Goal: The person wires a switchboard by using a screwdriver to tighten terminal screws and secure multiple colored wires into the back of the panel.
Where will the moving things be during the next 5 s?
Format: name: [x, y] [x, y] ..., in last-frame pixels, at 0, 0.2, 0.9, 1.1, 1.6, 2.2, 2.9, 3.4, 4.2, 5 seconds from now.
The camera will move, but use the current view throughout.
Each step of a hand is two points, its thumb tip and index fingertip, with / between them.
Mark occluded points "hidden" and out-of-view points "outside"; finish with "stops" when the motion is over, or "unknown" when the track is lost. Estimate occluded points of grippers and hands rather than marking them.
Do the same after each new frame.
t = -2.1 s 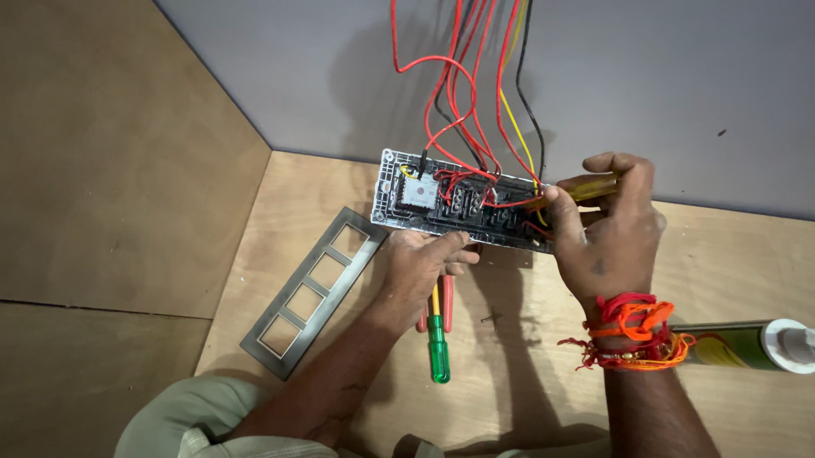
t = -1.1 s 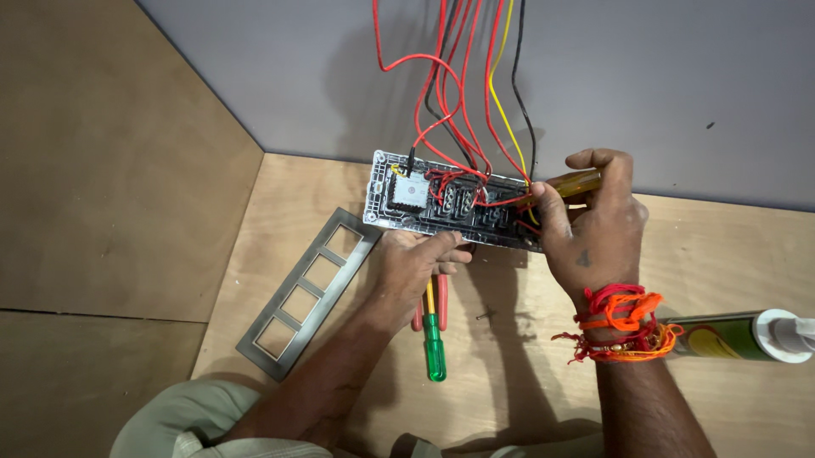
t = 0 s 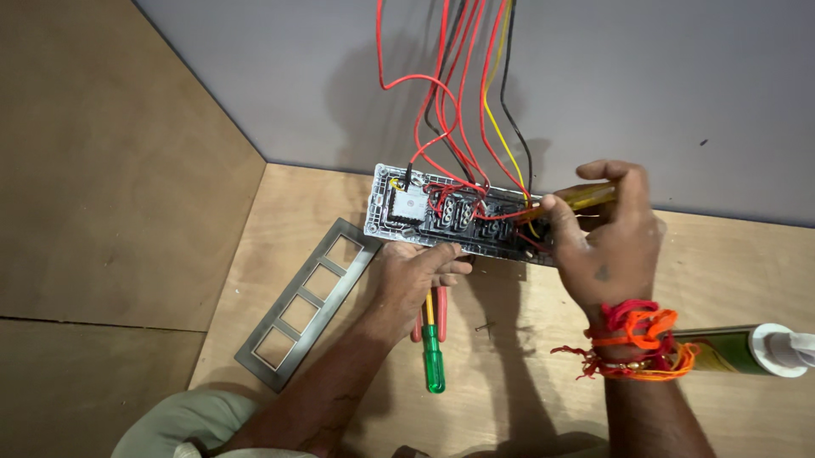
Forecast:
yellow tester screwdriver: [570, 200] [583, 196] [579, 195] [578, 197] [578, 196] [574, 194] [559, 192] [558, 194] [574, 188] [505, 212]
right hand: [549, 197]/[588, 173] [562, 190]/[603, 166] [557, 190]/[597, 166] [555, 191]/[594, 167] [554, 189]/[595, 167] [552, 188]/[590, 162] [532, 197]/[569, 152] [528, 194]/[563, 168] [566, 175]/[612, 168] [498, 218]/[519, 201]

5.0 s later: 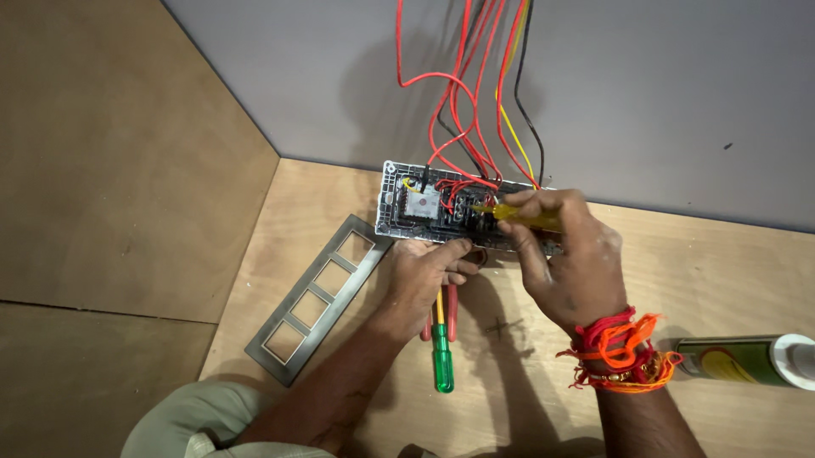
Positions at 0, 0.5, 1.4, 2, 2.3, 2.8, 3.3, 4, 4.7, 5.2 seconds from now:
yellow tester screwdriver: [520, 215] [533, 208] [537, 208] [530, 210] [530, 211] [529, 212] [548, 212] [542, 215] [539, 221] [559, 215]
left hand: [464, 241]/[468, 244] [466, 241]/[466, 251] [466, 243]/[466, 262] [469, 236]/[469, 245] [466, 243]/[465, 253] [465, 245]/[468, 244] stops
right hand: [513, 221]/[535, 205] [523, 208]/[554, 190] [519, 203]/[555, 191] [514, 208]/[539, 192] [514, 208]/[541, 194] [512, 211]/[549, 183] [531, 208]/[562, 182] [524, 213]/[553, 185] [521, 219]/[543, 189] [544, 207]/[572, 182]

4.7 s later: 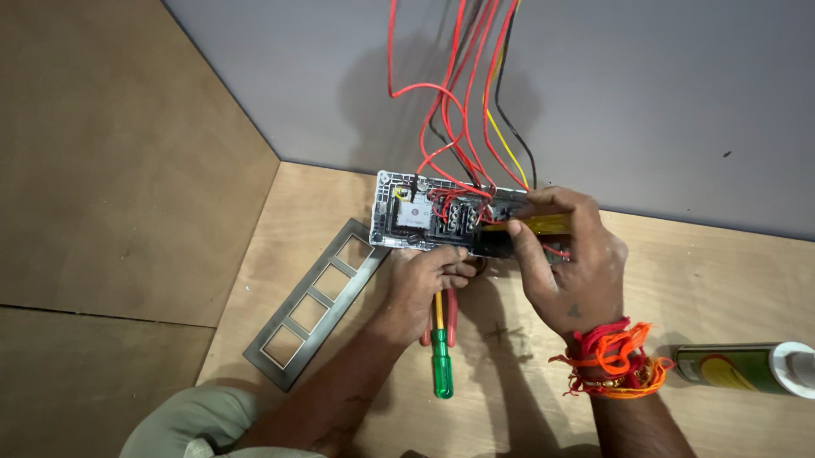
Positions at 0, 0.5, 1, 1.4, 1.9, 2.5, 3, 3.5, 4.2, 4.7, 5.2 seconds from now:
wired switchboard panel: [469, 219] [472, 215] [468, 227] [452, 231] [423, 224] [413, 221] [413, 220] [412, 218] [411, 219] [413, 220] [425, 222]
yellow tester screwdriver: [535, 225] [555, 219] [677, 195] [571, 211] [530, 212] [573, 219] [559, 225] [532, 234] [531, 234] [540, 226] [551, 225]
left hand: [456, 250]/[463, 251] [463, 244]/[467, 251] [443, 245]/[453, 250] [419, 250]/[425, 262] [429, 267]/[434, 246] [439, 259]/[438, 232] [440, 261]/[434, 231] [441, 265]/[436, 241] [440, 262]/[432, 240] [442, 261]/[435, 240] [452, 263]/[453, 237]
right hand: [517, 223]/[540, 194] [540, 211]/[568, 186] [665, 183]/[716, 170] [601, 210]/[585, 211] [561, 210]/[546, 208] [569, 209]/[600, 183] [549, 214]/[578, 187] [520, 236]/[538, 190] [514, 232]/[533, 204] [522, 226]/[555, 194] [531, 217]/[568, 182]

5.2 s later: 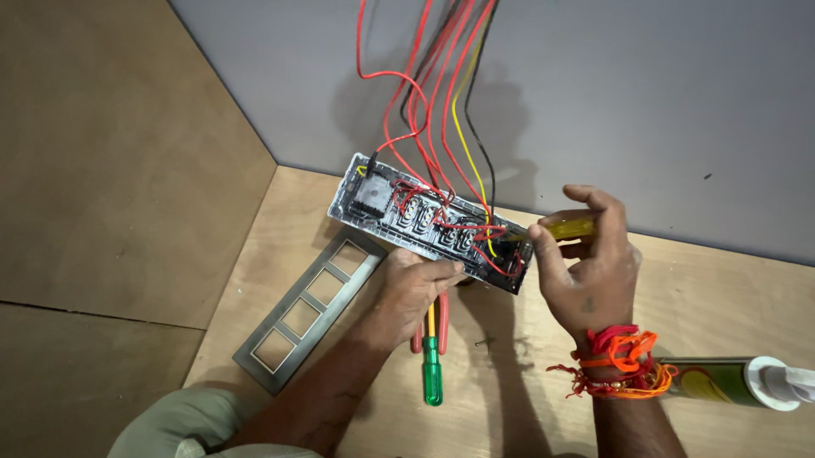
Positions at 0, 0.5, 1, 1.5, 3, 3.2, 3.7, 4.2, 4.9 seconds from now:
wired switchboard panel: [432, 224] [432, 222] [437, 224] [435, 220] [410, 230] [409, 229] [411, 228] [408, 235] [410, 237]
yellow tester screwdriver: [558, 229] [537, 230] [534, 231] [545, 226] [539, 240] [531, 244] [528, 253] [529, 249] [514, 255]
left hand: [458, 265]/[459, 239] [460, 263]/[455, 239] [461, 262]/[454, 240] [441, 249]/[452, 239] [426, 266]/[429, 272] [427, 264]/[428, 269] [428, 267]/[423, 276] [419, 269]/[414, 273] [421, 267]/[416, 275]
right hand: [538, 221]/[576, 186] [516, 235]/[546, 197] [513, 232]/[541, 203] [524, 229]/[548, 203] [508, 234]/[541, 233] [500, 237]/[530, 238] [505, 246]/[526, 243] [499, 242]/[525, 225] [504, 262]/[512, 242]

